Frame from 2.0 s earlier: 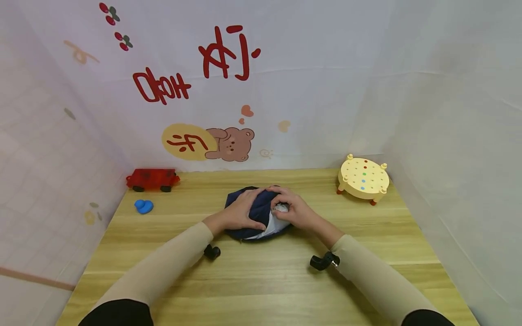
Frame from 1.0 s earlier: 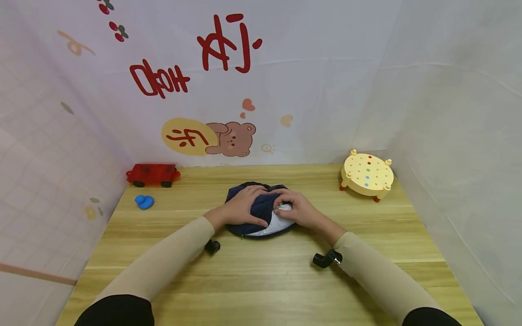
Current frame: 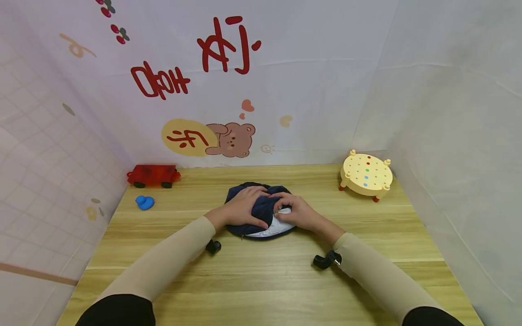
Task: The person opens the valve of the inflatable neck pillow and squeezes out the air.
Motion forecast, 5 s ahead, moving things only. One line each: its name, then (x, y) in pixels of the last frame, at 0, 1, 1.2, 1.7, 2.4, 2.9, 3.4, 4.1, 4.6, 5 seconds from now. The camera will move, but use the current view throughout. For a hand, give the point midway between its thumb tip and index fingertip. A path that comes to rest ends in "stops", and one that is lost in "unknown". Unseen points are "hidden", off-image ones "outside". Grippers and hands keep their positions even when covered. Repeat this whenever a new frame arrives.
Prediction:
left hand: (269, 211) (269, 213) (269, 213) (269, 213) (269, 212) (255, 202) (265, 204) stops
right hand: (275, 215) (275, 219) (275, 220) (276, 221) (276, 215) (275, 206) (270, 203) (271, 206) (267, 207) (266, 207)

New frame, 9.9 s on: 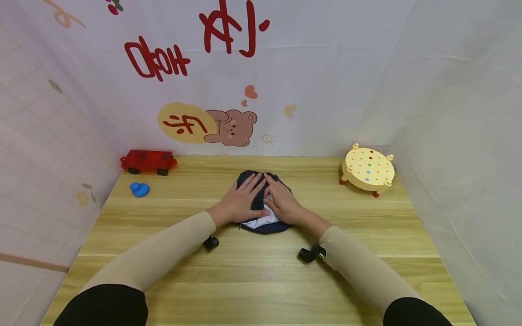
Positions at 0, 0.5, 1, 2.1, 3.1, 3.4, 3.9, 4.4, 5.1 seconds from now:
right hand: (265, 200) (265, 201) (265, 201) (265, 200) (267, 202) (267, 202) (270, 199) (277, 197) (278, 188)

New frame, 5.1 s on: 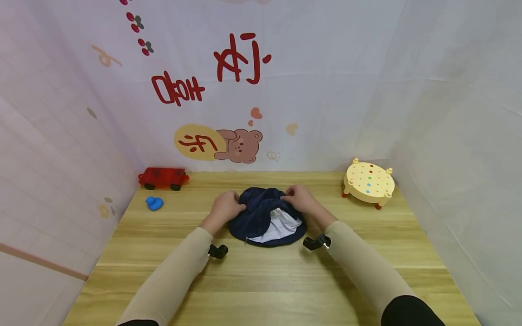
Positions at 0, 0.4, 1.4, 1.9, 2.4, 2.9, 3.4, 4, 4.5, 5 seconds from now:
navy blue inflatable neck pillow: (264, 214) (265, 214) (265, 215) (265, 216) (270, 218) (272, 218) (279, 222) (282, 218) stops
left hand: (241, 204) (236, 205) (230, 210) (239, 236) (238, 245) (229, 207) (238, 249) (245, 223) (252, 244) (244, 222)
right hand: (283, 199) (289, 198) (304, 198) (302, 210) (305, 205) (305, 208) (296, 192) (305, 205) (300, 201) (305, 204)

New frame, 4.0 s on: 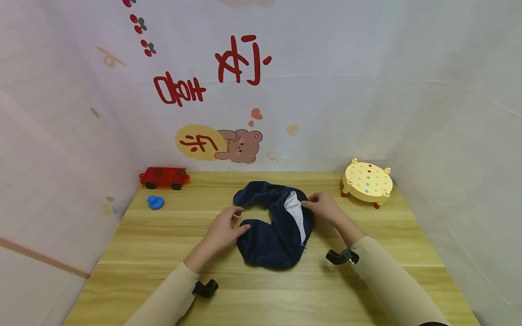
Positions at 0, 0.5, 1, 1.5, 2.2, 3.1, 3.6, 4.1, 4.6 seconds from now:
navy blue inflatable neck pillow: (282, 217) (280, 213) (283, 216) (283, 215) (279, 212) (277, 206) (277, 207) (275, 200) (277, 201)
left hand: (246, 222) (252, 243) (245, 221) (232, 221) (236, 224) unknown
right hand: (305, 205) (300, 201) (305, 203) (320, 224) (325, 220) (319, 208) (309, 197) (312, 194) (321, 215)

